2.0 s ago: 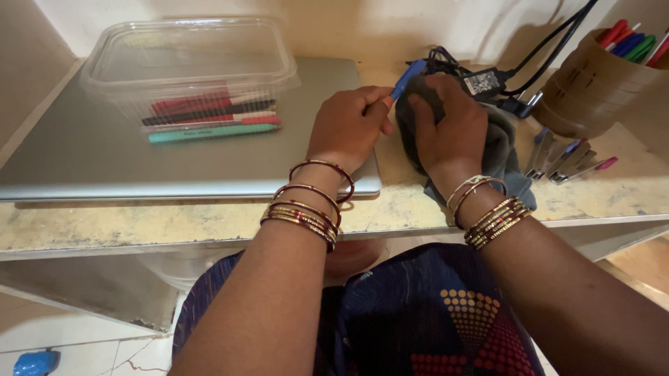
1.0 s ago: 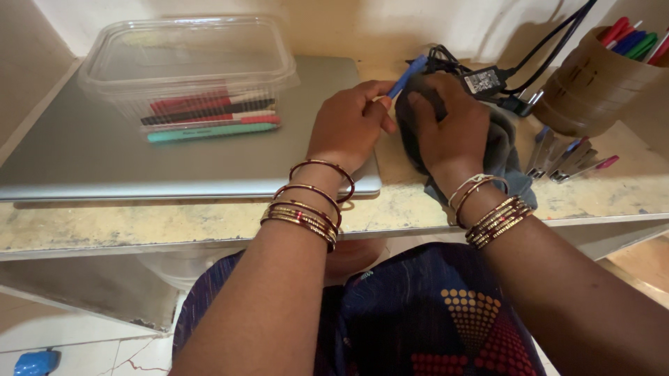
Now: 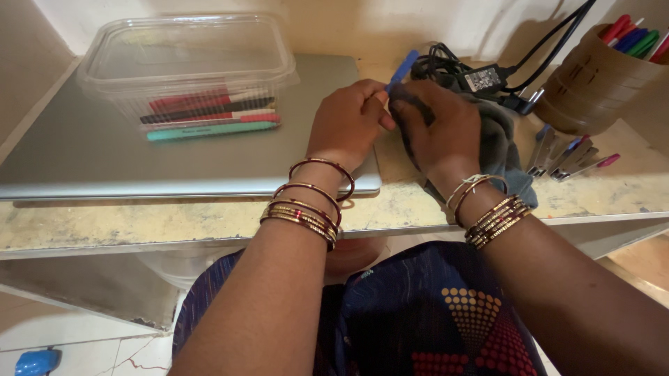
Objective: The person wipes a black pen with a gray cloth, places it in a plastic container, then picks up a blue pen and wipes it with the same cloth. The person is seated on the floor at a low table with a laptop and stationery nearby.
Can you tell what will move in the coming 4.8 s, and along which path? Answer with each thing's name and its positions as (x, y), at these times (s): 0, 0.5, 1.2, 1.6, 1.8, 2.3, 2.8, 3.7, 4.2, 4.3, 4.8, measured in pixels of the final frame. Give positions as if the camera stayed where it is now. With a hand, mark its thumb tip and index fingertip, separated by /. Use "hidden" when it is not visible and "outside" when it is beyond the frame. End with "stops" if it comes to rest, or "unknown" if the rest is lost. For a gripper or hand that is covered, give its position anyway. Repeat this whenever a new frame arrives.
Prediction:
blue and white pen: (393, 84) (395, 87) (395, 89) (390, 85) (394, 92) (390, 86) (394, 85) (389, 76) (391, 74) (391, 73) (385, 71)
left hand: (383, 93)/(389, 94) (384, 95)/(395, 87) (386, 101)/(388, 91) (393, 107)/(383, 82) (398, 116)/(385, 91) (392, 109)/(382, 97) (384, 96)/(389, 99) (383, 90)/(375, 88) (385, 90)/(380, 79) (385, 91)/(381, 79) (379, 79)/(375, 70)
right hand: (400, 105)/(402, 92) (411, 97)/(417, 91) (416, 92)/(424, 80) (404, 108)/(405, 94) (421, 90)/(432, 78) (402, 105)/(404, 93) (408, 95)/(416, 81) (417, 86)/(425, 77) (425, 84)/(431, 78) (433, 84)/(438, 75) (433, 81)/(437, 73)

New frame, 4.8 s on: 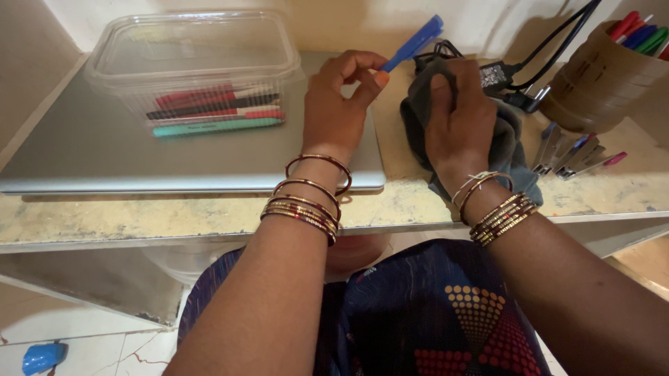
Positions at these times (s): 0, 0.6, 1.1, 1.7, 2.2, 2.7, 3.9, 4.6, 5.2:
blue and white pen: (391, 66) (375, 53) (381, 68) (381, 80) (383, 81) (382, 81) (382, 78) (388, 75) (383, 79)
left hand: (385, 74)/(380, 64) (379, 70)/(371, 69) (389, 78)/(380, 70) (384, 55)/(370, 64) (384, 73)/(381, 74) (391, 77)/(385, 80) (382, 77)/(380, 70) (389, 82)/(386, 69) (401, 90)/(387, 92)
right hand: (439, 76)/(444, 68) (435, 75)/(437, 64) (406, 94)/(407, 73) (417, 97)/(410, 81) (420, 87)/(414, 74) (406, 102)/(400, 78) (414, 95)/(413, 87) (406, 107)/(408, 85) (410, 103)/(410, 85)

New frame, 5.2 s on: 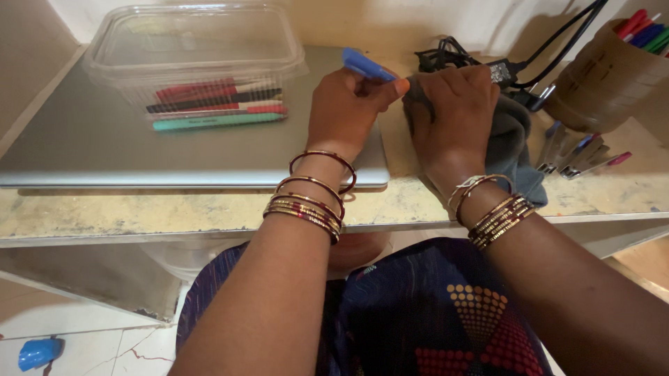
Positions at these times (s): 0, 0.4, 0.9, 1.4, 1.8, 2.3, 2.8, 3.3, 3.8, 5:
blue and white pen: (386, 75) (373, 66) (367, 72) (364, 72) (366, 69) (364, 66) (369, 59) (370, 32) (413, 96) (397, 91)
left hand: (404, 86)/(389, 89) (387, 73)/(382, 67) (392, 76)/(383, 80) (393, 79)/(383, 85) (392, 78)/(388, 74) (387, 79)/(382, 71) (396, 70)/(399, 73) (363, 52)/(381, 52) (402, 95)/(396, 99) (391, 86)/(391, 87)
right hand: (413, 100)/(413, 82) (410, 102)/(414, 82) (408, 99)/(418, 87) (419, 100)/(418, 86) (412, 100)/(418, 89) (405, 104)/(415, 88) (405, 102)/(417, 91) (413, 93)/(427, 83) (431, 79)/(458, 72) (407, 98)/(414, 85)

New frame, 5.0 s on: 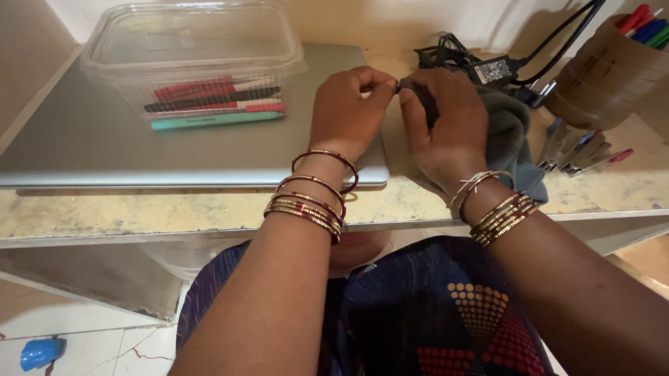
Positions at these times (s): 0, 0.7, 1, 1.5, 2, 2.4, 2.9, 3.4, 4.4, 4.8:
blue and white pen: (398, 88) (400, 88) (400, 87) (405, 63) (411, 83) (401, 85) (407, 73) (412, 84) (403, 86) (418, 75)
left hand: (391, 83)/(392, 84) (393, 80)/(391, 82) (389, 79)/(393, 81) (383, 82)/(387, 70) (396, 93)/(396, 80) (401, 94)/(398, 80) (390, 87)/(390, 68) (395, 96)/(396, 81) (397, 97)/(399, 81) (391, 90)/(385, 65)
right hand: (408, 95)/(415, 82) (410, 97)/(412, 83) (412, 92)/(415, 79) (429, 81)/(434, 71) (430, 81)/(434, 72) (409, 89)/(412, 75) (440, 77)/(441, 64) (429, 81)/(432, 67) (418, 88)/(418, 76) (402, 98)/(402, 84)

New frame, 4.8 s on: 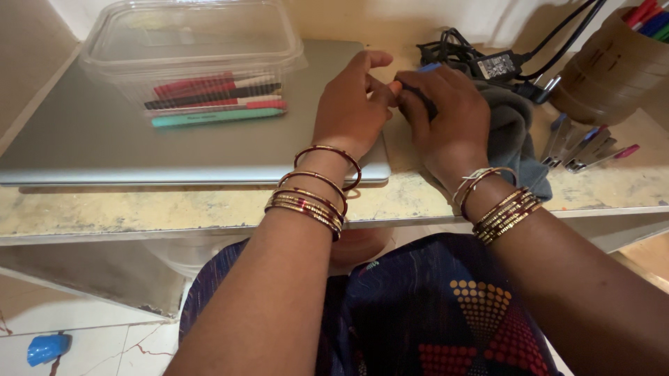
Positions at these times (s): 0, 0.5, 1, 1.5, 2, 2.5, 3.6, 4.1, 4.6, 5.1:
blue and white pen: (421, 71) (420, 78) (403, 66) (424, 80) (438, 85) (424, 97) (373, 99) (378, 85) (364, 76) (372, 58)
left hand: (393, 86)/(387, 61) (396, 84)/(401, 85) (389, 75)/(394, 70) (404, 86)/(391, 78) (379, 77)/(388, 56) (367, 90)/(400, 45) (357, 76)/(369, 43) (368, 79)/(319, 21) (361, 66)/(328, 24) (383, 71)/(376, 54)
right hand: (405, 94)/(404, 80) (455, 67)/(464, 53) (410, 94)/(413, 63) (426, 87)/(421, 61) (428, 80)/(427, 58) (408, 91)/(400, 75) (420, 84)/(421, 56) (438, 84)/(453, 51) (437, 83)/(441, 56) (420, 89)/(423, 60)

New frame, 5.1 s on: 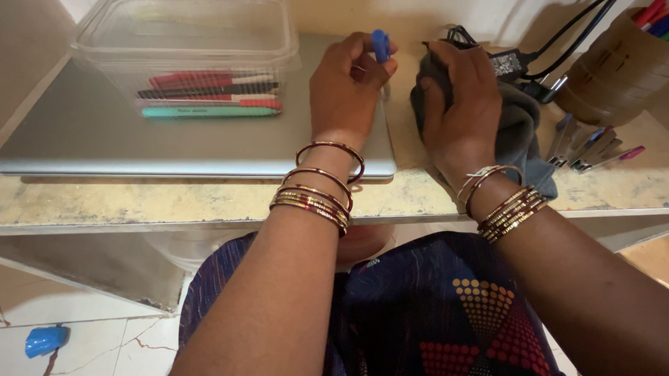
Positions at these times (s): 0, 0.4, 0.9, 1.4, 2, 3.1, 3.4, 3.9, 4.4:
blue and white pen: (382, 50) (393, 61) (393, 64) (388, 64) (401, 54) (379, 54) (376, 55) (367, 58) (369, 40)
left hand: (393, 63)/(386, 46) (411, 64)/(398, 58) (408, 68)/(400, 61) (406, 66)/(399, 62) (403, 50)/(386, 50) (400, 56)/(387, 52) (398, 55)/(383, 62) (397, 66)/(396, 69) (376, 36)/(392, 47)
right hand: (430, 82)/(435, 52) (425, 83)/(434, 50) (413, 91)/(414, 54) (414, 90)/(413, 64) (429, 79)/(431, 62) (428, 84)/(430, 65) (429, 86)/(432, 67) (426, 87)/(425, 67) (422, 90)/(424, 66)

